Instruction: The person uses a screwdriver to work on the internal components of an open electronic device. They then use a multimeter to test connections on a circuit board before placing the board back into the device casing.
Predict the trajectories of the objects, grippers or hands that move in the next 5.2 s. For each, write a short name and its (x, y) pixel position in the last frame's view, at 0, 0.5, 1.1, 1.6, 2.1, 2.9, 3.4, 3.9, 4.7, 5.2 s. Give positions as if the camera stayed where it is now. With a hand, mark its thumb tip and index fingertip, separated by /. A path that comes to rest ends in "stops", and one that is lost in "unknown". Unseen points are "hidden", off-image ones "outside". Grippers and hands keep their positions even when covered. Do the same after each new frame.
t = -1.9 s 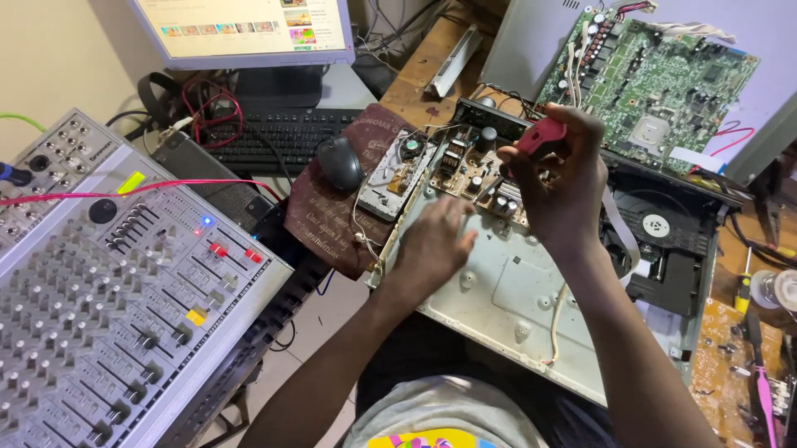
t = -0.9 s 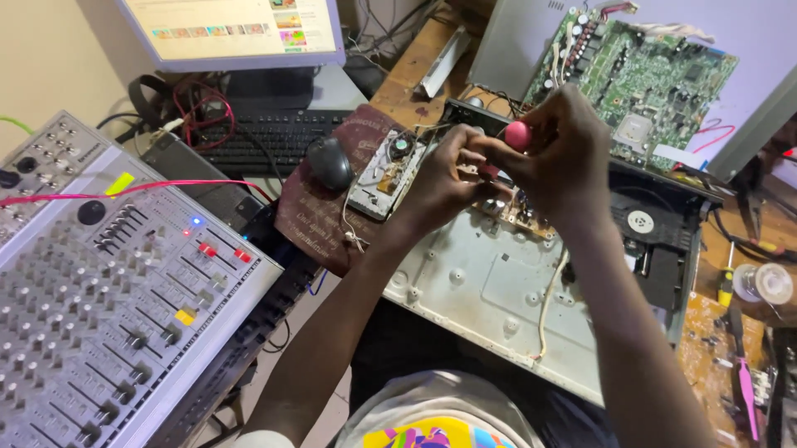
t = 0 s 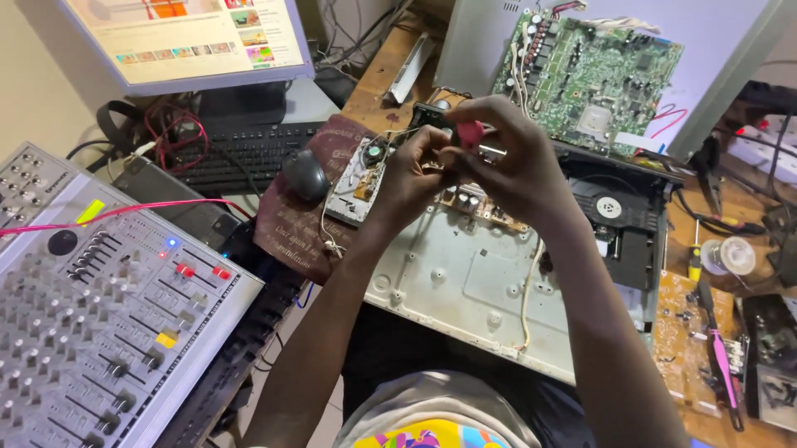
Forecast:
pink and black screwdriver: (467, 134) (465, 141) (420, 184) (445, 229) (562, 194) (556, 209) (569, 208) (568, 207) (574, 207) (567, 209)
left hand: (471, 168)/(456, 157) (452, 178)/(460, 161) (435, 174)/(443, 193) (433, 238)/(437, 179) (431, 228)/(447, 212) (471, 230)/(465, 226) (468, 224)/(464, 220) (468, 228)/(466, 229) (464, 220)/(466, 227) (460, 227)/(470, 229)
right hand: (444, 155)/(447, 120) (440, 145)/(460, 113) (417, 203)/(428, 156) (421, 231)/(437, 201) (567, 180)/(597, 170) (563, 188)/(594, 181) (580, 187)/(611, 179) (583, 187)/(610, 181) (593, 188)/(616, 182) (579, 186)/(607, 181)

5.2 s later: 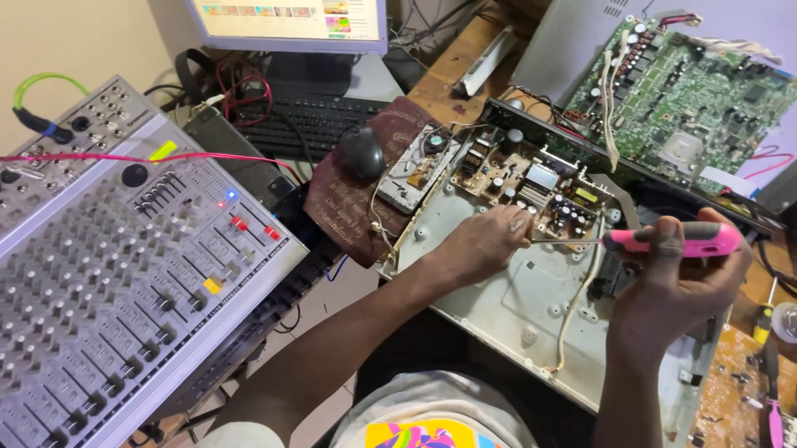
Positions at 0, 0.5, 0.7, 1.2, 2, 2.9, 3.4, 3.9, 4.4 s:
pink and black screwdriver: (648, 240) (653, 241) (654, 241) (630, 239) (664, 248) (693, 244) (692, 241) (682, 231) (660, 212)
left hand: (515, 235)/(525, 239) (521, 232)/(531, 235) (521, 235)/(531, 237) (521, 252)/(534, 248) (522, 262)/(518, 255) (574, 236)/(558, 251) (573, 235)/(558, 247) (573, 241)/(568, 245) (618, 240)/(634, 230)
right hand: (668, 218)/(703, 218) (686, 224)/(709, 219) (688, 224)/(712, 220) (645, 221)/(676, 213) (685, 226)/(718, 222) (701, 218)/(751, 220) (701, 218)/(751, 218) (669, 215)/(724, 198) (628, 224)/(669, 153)

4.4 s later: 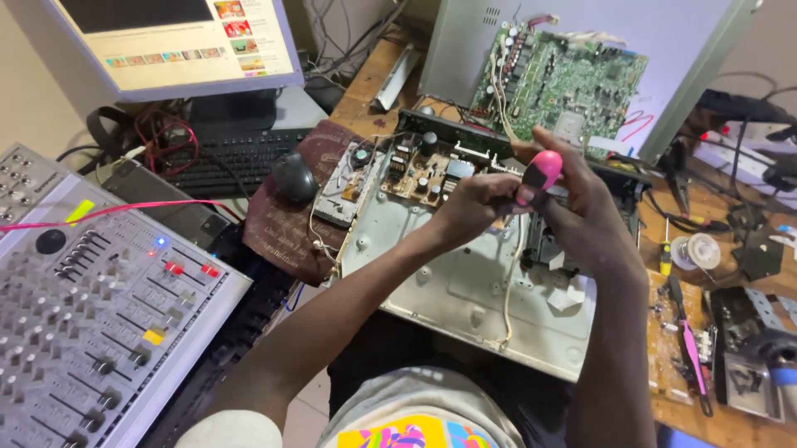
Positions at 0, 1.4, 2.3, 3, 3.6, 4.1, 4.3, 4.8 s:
pink and black screwdriver: (537, 178) (557, 163) (566, 165) (560, 177) (509, 192) (443, 208) (439, 212) (464, 219)
left hand: (523, 211)/(532, 199) (548, 205)/(556, 177) (506, 228)/(504, 224) (445, 248)/(446, 251) (330, 169)/(334, 165) (325, 207)/(331, 196) (323, 201)/(333, 184) (335, 181)/(334, 186)
right hand: (516, 193)/(531, 128) (556, 163)/(559, 116) (549, 159)/(575, 124) (544, 165)/(567, 134) (491, 178)/(498, 157) (430, 207)/(439, 181) (428, 208)/(431, 188) (452, 231)/(448, 202)

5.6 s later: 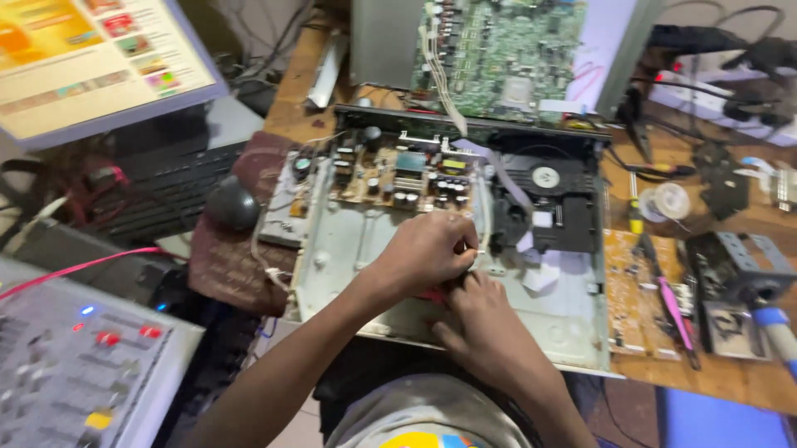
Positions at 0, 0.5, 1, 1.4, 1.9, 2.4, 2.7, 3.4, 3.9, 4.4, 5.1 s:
green circuit board: (501, 52) (501, 52) (501, 52) (501, 52) (501, 52) (501, 52) (502, 56) (524, 30) (588, 81) (613, 124) (636, 102)
left hand: (468, 251)/(470, 250) (569, 228)/(560, 236) (559, 231)/(560, 240) (567, 234)/(561, 237) (560, 179)/(564, 173) (429, 73)/(413, 51) (465, 79)/(433, 53) (446, 64)/(433, 19) (521, 91)/(506, 37) (545, 143)/(531, 117) (545, 107)/(524, 98)
right hand: (437, 329)/(435, 297) (526, 294)/(525, 298) (535, 295)/(531, 294) (533, 295)/(528, 290) (570, 234)/(565, 228) (569, 102)/(583, 79) (531, 98)/(572, 72) (568, 87)/(623, 35) (650, 131)/(672, 110) (691, 175)/(722, 143) (729, 150)/(758, 124)

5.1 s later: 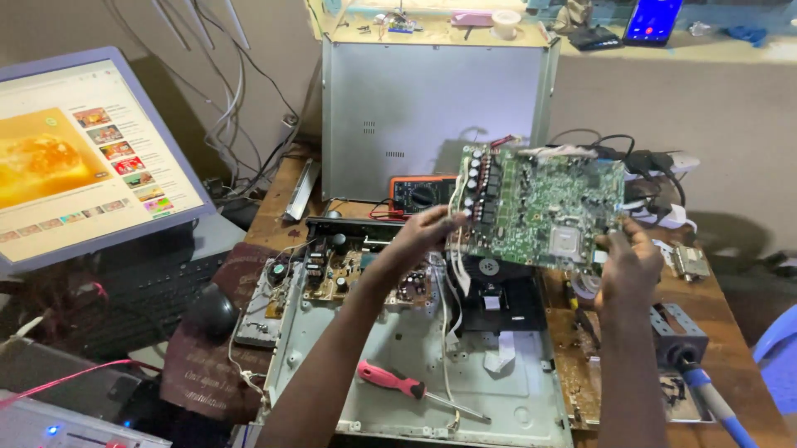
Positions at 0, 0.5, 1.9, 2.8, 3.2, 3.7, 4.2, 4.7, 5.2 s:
green circuit board: (539, 207) (497, 135) (412, 155) (445, 169) stops
orange multimeter: (426, 197) (435, 198) (424, 193) (417, 214) (420, 224) stops
red multimeter probe: hidden hidden hidden (505, 216) (505, 216) (505, 216) (505, 216) (498, 219) (487, 219)
black multimeter probe: hidden hidden hidden hidden hidden (518, 314) (562, 296) (531, 305) (550, 282)
left hand: (462, 217)/(455, 208) (413, 201)/(388, 186) (405, 217)/(401, 204) (411, 233)/(405, 241) (424, 245)/(398, 242) (416, 294)/(388, 269) (496, 213)/(489, 189) (489, 227)/(486, 230) (479, 203)/(483, 205)
right hand: (608, 239)/(626, 218) (541, 162)/(556, 148) (442, 223)/(427, 207) (481, 318)/(469, 274) (519, 300)/(519, 287) (511, 303)/(527, 309) (555, 287)/(560, 288) (521, 320)/(517, 308) (526, 288)/(527, 281)

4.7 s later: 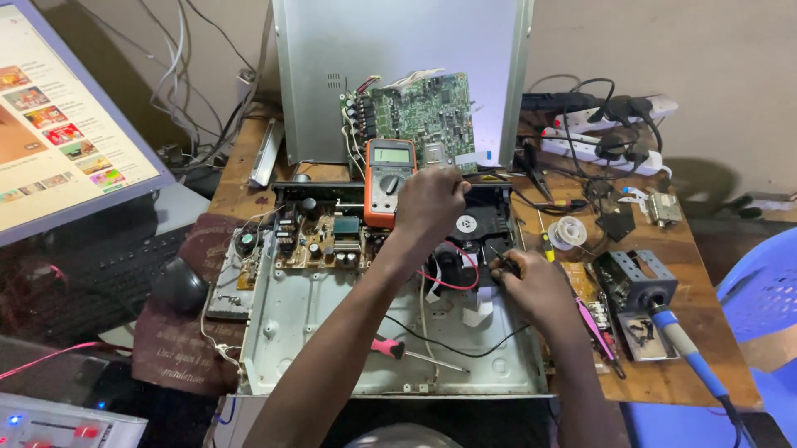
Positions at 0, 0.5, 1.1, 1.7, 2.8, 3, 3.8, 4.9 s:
red multimeter probe: (473, 178) (460, 179) (470, 173) (455, 264) (468, 276) (467, 269) stops
black multimeter probe: (508, 265) (527, 241) (499, 190) (526, 288) (526, 281) (522, 274) (516, 271) (530, 278)
left hand: (464, 187)/(462, 191) (451, 162)/(455, 164) (443, 222)/(462, 214) (458, 270)/(456, 248) (480, 276)/(480, 268) (478, 271)/(481, 263) stops
right hand: (498, 281)/(494, 269) (502, 249)/(503, 241) (483, 186)/(477, 181) (532, 283)/(523, 265) (517, 271)/(524, 271) (514, 267)/(516, 262) (507, 263)/(504, 253) (517, 273)/(514, 272)

